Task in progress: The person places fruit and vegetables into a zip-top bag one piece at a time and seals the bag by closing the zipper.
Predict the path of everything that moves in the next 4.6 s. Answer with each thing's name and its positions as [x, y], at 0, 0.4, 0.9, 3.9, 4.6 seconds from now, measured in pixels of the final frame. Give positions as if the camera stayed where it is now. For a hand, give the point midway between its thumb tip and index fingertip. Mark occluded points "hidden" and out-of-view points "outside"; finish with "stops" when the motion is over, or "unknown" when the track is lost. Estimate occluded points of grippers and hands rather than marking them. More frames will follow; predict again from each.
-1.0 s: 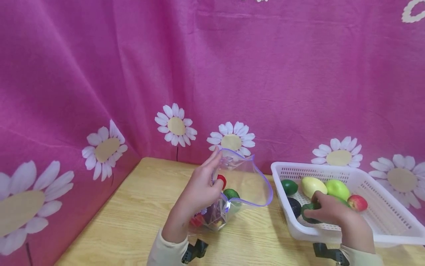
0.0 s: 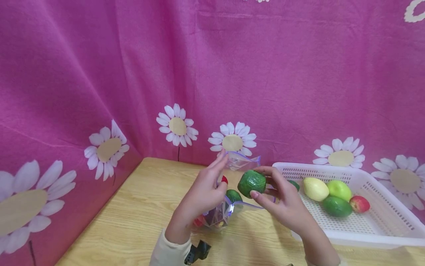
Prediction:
bumpy green avocado: [252, 184] [255, 188] [242, 197] stops

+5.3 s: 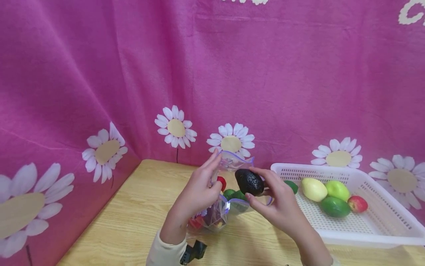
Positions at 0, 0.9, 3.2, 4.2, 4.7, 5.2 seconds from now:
black avocado: [250, 182] [224, 182] stops
smooth green mango: [335, 206] [335, 206] [322, 214] [320, 208] [309, 189] [273, 183]
right hand: [249, 181] [253, 182] [315, 210] [311, 204] [301, 188] [268, 182]

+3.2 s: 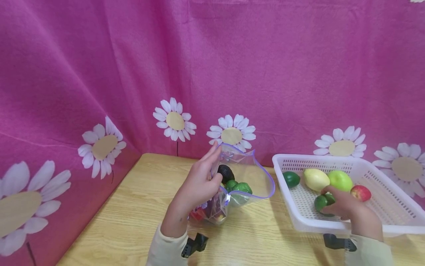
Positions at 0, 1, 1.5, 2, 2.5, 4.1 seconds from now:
smooth green mango: [325, 204] [323, 199] [312, 180] [275, 175] [256, 172] [223, 177]
right hand: [318, 200] [313, 194] [303, 179] [270, 174] [253, 173] [268, 174]

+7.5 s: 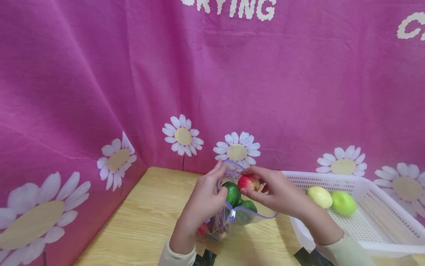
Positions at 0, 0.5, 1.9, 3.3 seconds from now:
right hand: [242, 183] [228, 186] [226, 200] [266, 169]

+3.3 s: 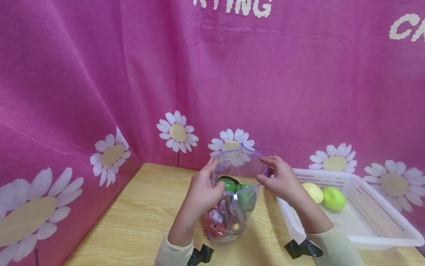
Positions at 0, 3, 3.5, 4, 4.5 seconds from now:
clear zip-top bag with purple zipper: [234, 197] [245, 198] [245, 200] stops
bright green apple: [333, 198] hidden [282, 154] [257, 171] [239, 203]
left hand: [223, 168] [232, 168] stops

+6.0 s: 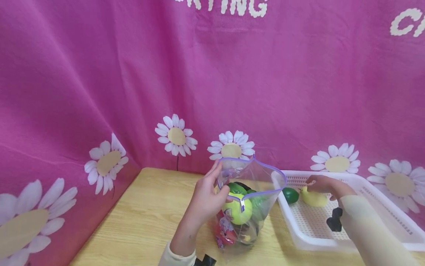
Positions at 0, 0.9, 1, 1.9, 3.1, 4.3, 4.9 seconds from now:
pale yellow pear: [314, 197] [316, 204] [316, 204] [308, 177] [273, 180] [265, 182] [255, 187]

